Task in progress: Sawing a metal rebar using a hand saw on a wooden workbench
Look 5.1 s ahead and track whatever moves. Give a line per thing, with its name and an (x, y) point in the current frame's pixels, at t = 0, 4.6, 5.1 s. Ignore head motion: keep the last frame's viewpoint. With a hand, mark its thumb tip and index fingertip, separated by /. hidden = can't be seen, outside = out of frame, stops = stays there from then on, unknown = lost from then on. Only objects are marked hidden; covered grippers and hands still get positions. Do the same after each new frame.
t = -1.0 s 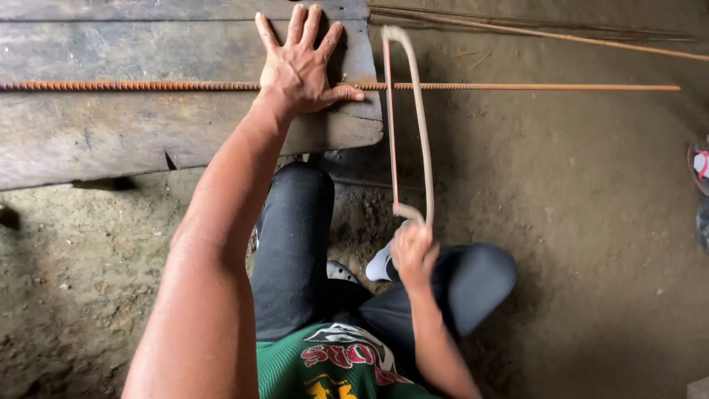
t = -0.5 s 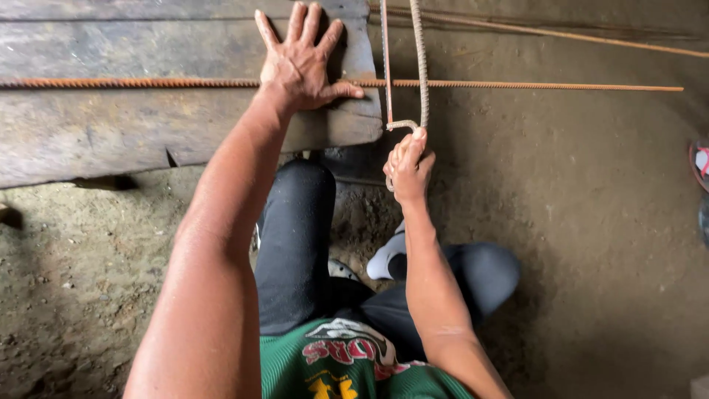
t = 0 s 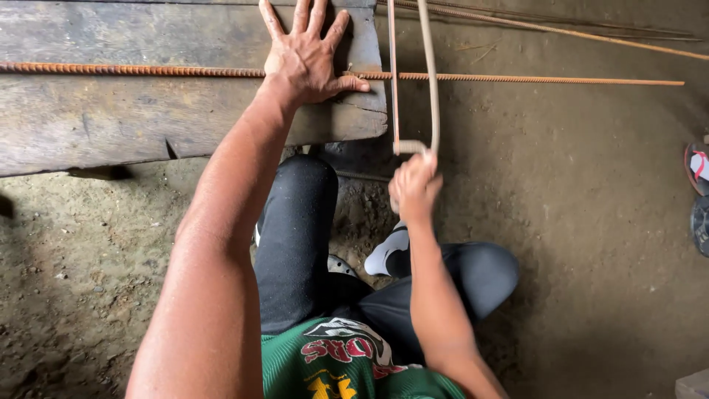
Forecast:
hacksaw with bent rebar frame: (414, 80) (397, 20) (394, 123)
right hand: (433, 166)/(412, 184) (416, 118)/(402, 94) (405, 221)/(406, 214)

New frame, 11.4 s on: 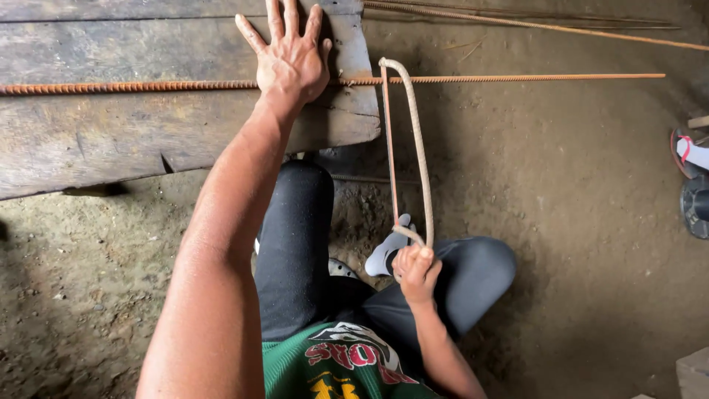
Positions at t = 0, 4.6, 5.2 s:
hacksaw with bent rebar frame: (408, 158) (408, 55) (411, 90)
right hand: (428, 245)/(412, 262) (428, 150)/(407, 163) (438, 175)/(417, 188)

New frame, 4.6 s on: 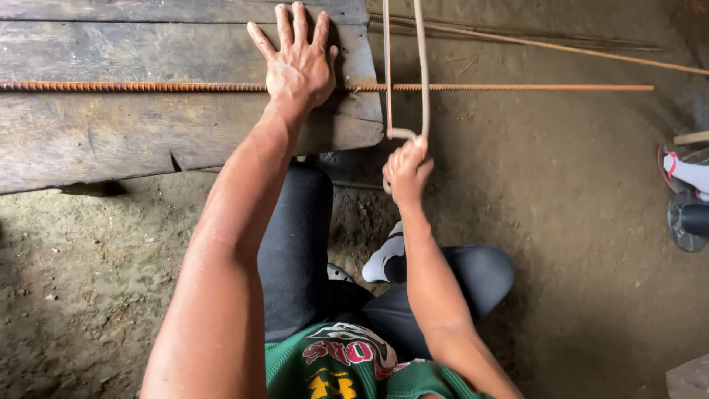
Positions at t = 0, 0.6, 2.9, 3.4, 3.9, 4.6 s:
hacksaw with bent rebar frame: (407, 69) (409, 101) (401, 132) (398, 55) (406, 119) (407, 131)
right hand: (424, 160)/(403, 172) (434, 184)/(413, 196) (421, 227)/(412, 224) (416, 141)/(402, 130) (435, 205)/(414, 214) (436, 206)/(418, 215)

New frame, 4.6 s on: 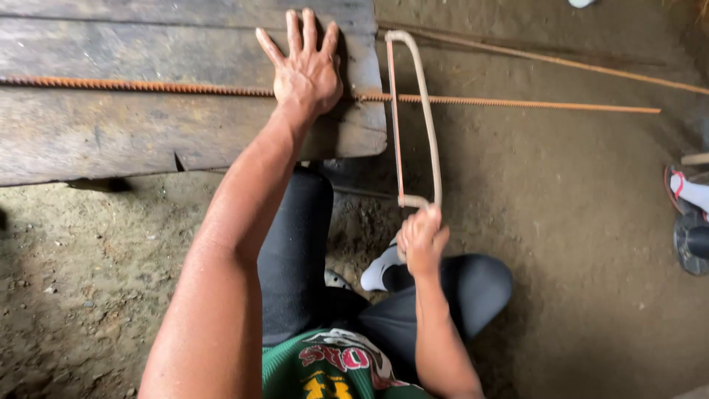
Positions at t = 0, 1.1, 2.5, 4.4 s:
hacksaw with bent rebar frame: (414, 133) (410, 108) (415, 69) (399, 94)
left hand: (335, 53)/(332, 17) (328, 51)/(327, 16) (353, 58)/(338, 19) (325, 40)/(307, 3)
right hand: (441, 210)/(423, 219) (434, 195)/(410, 183) (414, 143)/(398, 162) (424, 186)/(422, 174)

